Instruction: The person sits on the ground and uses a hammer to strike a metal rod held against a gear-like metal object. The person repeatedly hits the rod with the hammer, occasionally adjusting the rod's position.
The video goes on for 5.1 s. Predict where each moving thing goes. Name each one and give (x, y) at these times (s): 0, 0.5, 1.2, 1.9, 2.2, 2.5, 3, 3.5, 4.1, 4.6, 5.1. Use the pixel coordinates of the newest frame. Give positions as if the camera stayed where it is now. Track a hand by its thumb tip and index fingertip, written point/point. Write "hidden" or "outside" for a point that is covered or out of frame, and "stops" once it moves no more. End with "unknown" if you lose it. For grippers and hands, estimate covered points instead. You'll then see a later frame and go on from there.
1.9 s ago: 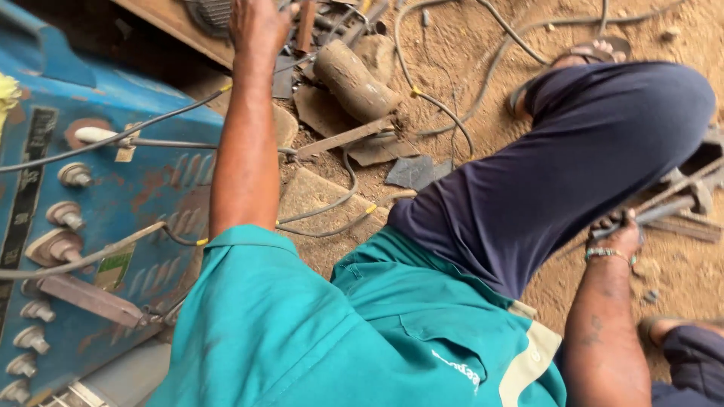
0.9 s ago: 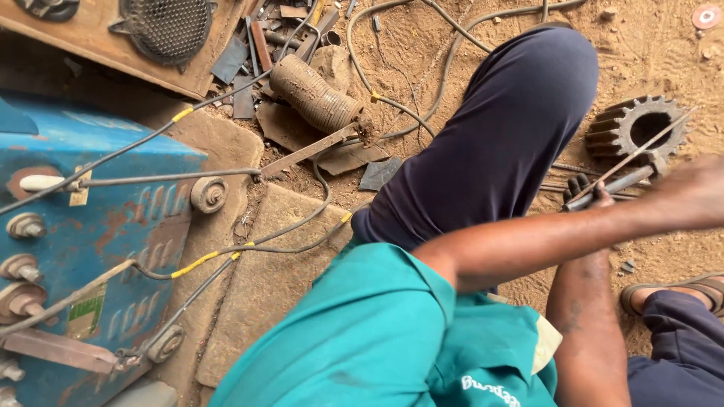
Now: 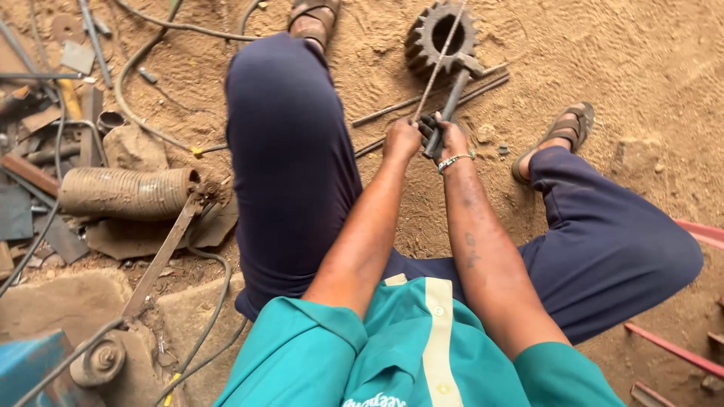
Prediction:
metal-handled hammer: (452, 99) (452, 97) (449, 101) (451, 110) (457, 106) (472, 73) (455, 73) (433, 85) (443, 95) (444, 87) (456, 78)
thin metal rod: (440, 61) (434, 72) (426, 81) (421, 83) (422, 81) (420, 85) (420, 81) (415, 90) (421, 81) (417, 77) (415, 76)
left hand: (415, 126)/(413, 127) (409, 114)/(403, 118) (404, 118)/(395, 121) (399, 132)/(394, 126) (399, 130)/(394, 128) (396, 135)/(391, 134) (391, 148)/(390, 154) (389, 152)/(386, 158) (390, 152)/(380, 137) (384, 147)/(382, 142) (383, 145)/(382, 143)
right hand: (440, 113)/(430, 114) (476, 100)/(437, 101) (476, 109)/(434, 108) (448, 120)/(436, 125) (447, 114)/(440, 123) (459, 86)/(454, 94) (449, 91)/(442, 104) (438, 106)/(425, 124) (446, 108)/(427, 124) (444, 105)/(429, 120) (452, 88)/(444, 108)

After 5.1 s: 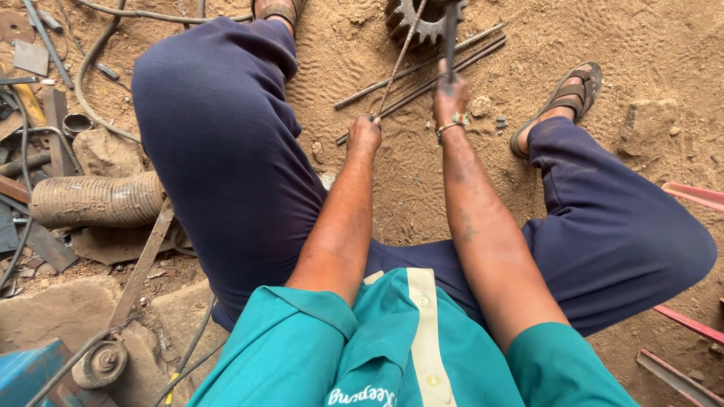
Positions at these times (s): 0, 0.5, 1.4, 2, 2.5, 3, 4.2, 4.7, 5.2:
metal-handled hammer: (449, 47) (453, 52) (446, 75) (464, 42) (465, 45) (461, 45) (491, 24) (456, 71) (458, 77)
thin metal rod: (405, 49) (404, 53) (424, 62) (406, 63) (406, 68) (410, 66) (417, 65) (412, 65) (442, 64)
left hand: (376, 127)/(375, 124) (374, 133)/(374, 129) (418, 100)/(425, 107) (390, 126)/(391, 134) (385, 134)/(386, 140) (390, 141)/(384, 146) (383, 152)/(378, 155) (375, 154)/(373, 156) (441, 117)/(434, 128)
right hand: (446, 59)/(438, 81) (446, 70)/(436, 92) (440, 98)/(425, 104) (459, 54)/(448, 63) (457, 52)/(448, 69) (460, 63)/(445, 77) (488, 23)/(470, 30) (448, 85)/(434, 99) (449, 91)/(437, 100)

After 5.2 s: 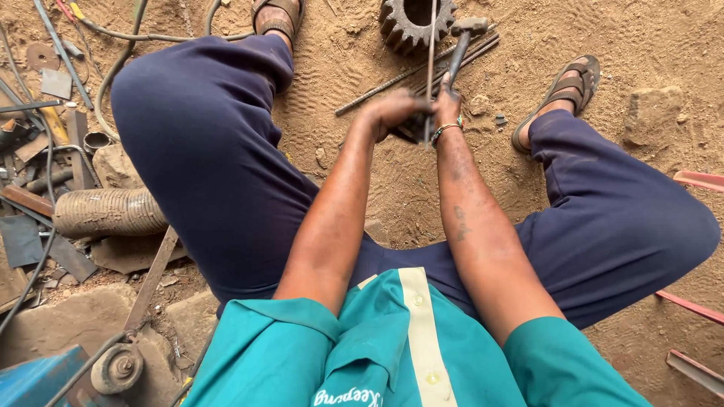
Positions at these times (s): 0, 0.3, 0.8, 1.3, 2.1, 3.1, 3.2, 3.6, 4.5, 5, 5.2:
metal-handled hammer: (456, 63) (451, 66) (447, 67) (465, 44) (441, 63) (445, 58) (452, 51) (446, 27) (457, 50) (455, 44) (457, 54)
thin metal rod: (431, 51) (438, 38) (436, 41) (410, 62) (412, 64) (400, 66) (400, 67) (405, 58) (430, 45) (415, 51) (415, 53)
left hand: (435, 105)/(429, 118) (445, 67)/(443, 86) (440, 70)/(439, 86) (396, 118)/(399, 131) (412, 114)/(413, 132) (388, 127)/(391, 141) (387, 132)/(390, 142) (386, 136)/(389, 146) (432, 72)/(437, 90) (408, 87)/(412, 95) (404, 104)/(400, 110)
right hand: (448, 79)/(436, 90) (441, 85)/(431, 94) (441, 84)/(430, 94) (459, 59)/(445, 70) (440, 79)/(430, 96) (445, 80)/(434, 93) (453, 59)/(441, 74) (444, 29)/(442, 52) (454, 70)/(440, 82) (452, 63)/(443, 76) (449, 61)/(444, 78)

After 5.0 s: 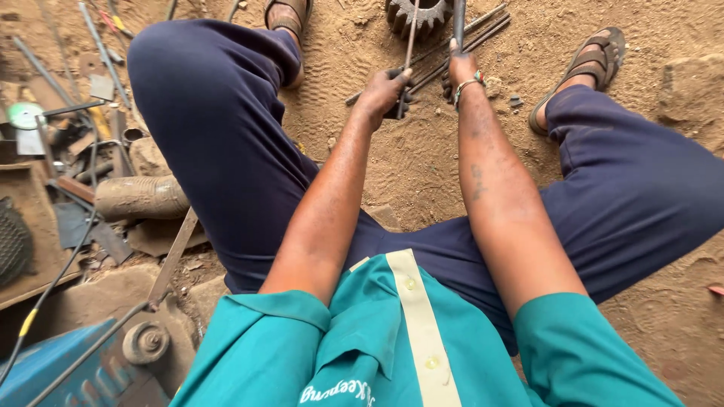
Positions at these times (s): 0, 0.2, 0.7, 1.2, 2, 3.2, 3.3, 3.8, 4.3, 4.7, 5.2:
metal-handled hammer: (458, 28) (461, 38) (477, 30) (484, 71) outside (455, 23) (462, 25) (469, 35) stops
thin metal rod: (412, 36) (414, 39) (428, 43) (430, 17) (438, 8) (397, 20) (396, 19) (413, 18) (422, 12) (424, 14) (419, 29)
left hand: (406, 74)/(412, 82) (406, 93)/(403, 100) (422, 103)/(416, 121) (423, 98)/(422, 98) (450, 33)/(456, 50) (407, 70)/(409, 82) (407, 65)/(409, 76) (418, 58)/(425, 77) (420, 33)/(436, 47) (422, 33)/(439, 49) (417, 66)/(434, 79)
right hand: (457, 48)/(449, 62) (453, 46)/(449, 65) (475, 41)/(469, 59) (477, 85)/(458, 90) outside/(492, 24) (464, 41)/(452, 65) (470, 43)/(454, 65) (473, 54)/(457, 69) stops

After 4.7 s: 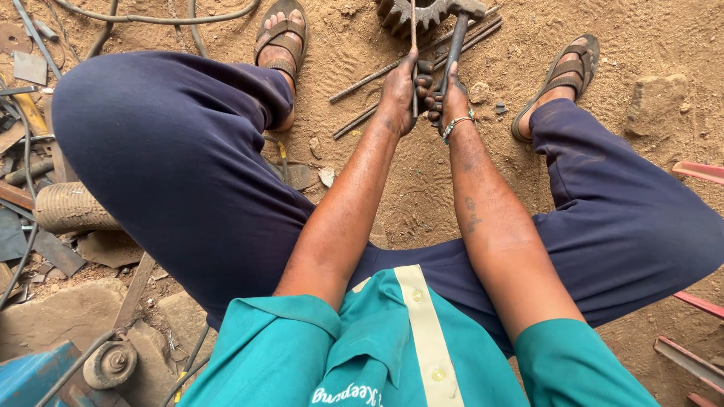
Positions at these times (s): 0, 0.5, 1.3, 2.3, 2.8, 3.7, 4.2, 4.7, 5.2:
metal-handled hammer: (455, 50) (454, 47) (447, 43) (455, 35) (468, 25) (463, 24) (492, 9) (470, 27) (472, 27)
thin metal rod: (414, 32) (407, 42) (403, 48) (400, 54) (398, 53) (394, 50) (398, 50) stops
left hand: (411, 51)/(427, 69) (402, 81)/(419, 96) (384, 107)/(388, 125) (376, 108)/(372, 118) (374, 111)/(373, 124) (368, 112)/(365, 121) stops
right hand: (459, 71)/(440, 86) (458, 69)/(439, 87) (449, 65)/(436, 82) (456, 38)/(450, 55) (458, 29)/(457, 45) (454, 35)/(456, 50) outside/(480, 10) (466, 37)/(452, 55) (470, 15)/outside

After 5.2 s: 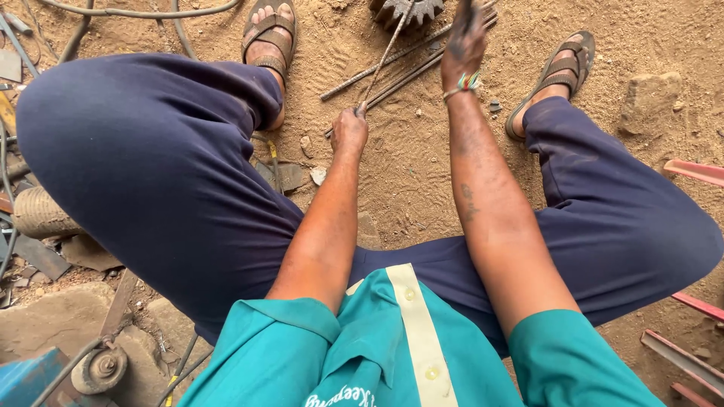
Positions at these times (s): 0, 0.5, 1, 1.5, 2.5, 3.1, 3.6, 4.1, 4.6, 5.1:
metal-handled hammer: (463, 20) (480, 17) (452, 37) (471, 11) (477, 22) (472, 21) (460, 33) (422, 43) stops
thin metal rod: (389, 47) (387, 49) (339, 50) (379, 45) (379, 52) (379, 52) (381, 48) (402, 40) (405, 42) (382, 47)
left hand: (359, 111)/(358, 117) (358, 109)/(359, 114) (344, 100)/(347, 105) (358, 99)/(360, 104) (355, 101)/(359, 112) (355, 103)/(355, 112) (357, 101)/(358, 113) (390, 58)/(397, 78) (398, 57)/(402, 77) (370, 88)/(372, 98)
right hand: (461, 8)/outside (483, 10)/(469, 23) (446, 56)/(432, 79) outside/(462, 7) (464, 7)/outside (481, 9)/(458, 26) (453, 51)/(436, 72) (427, 59)/(418, 85) stops

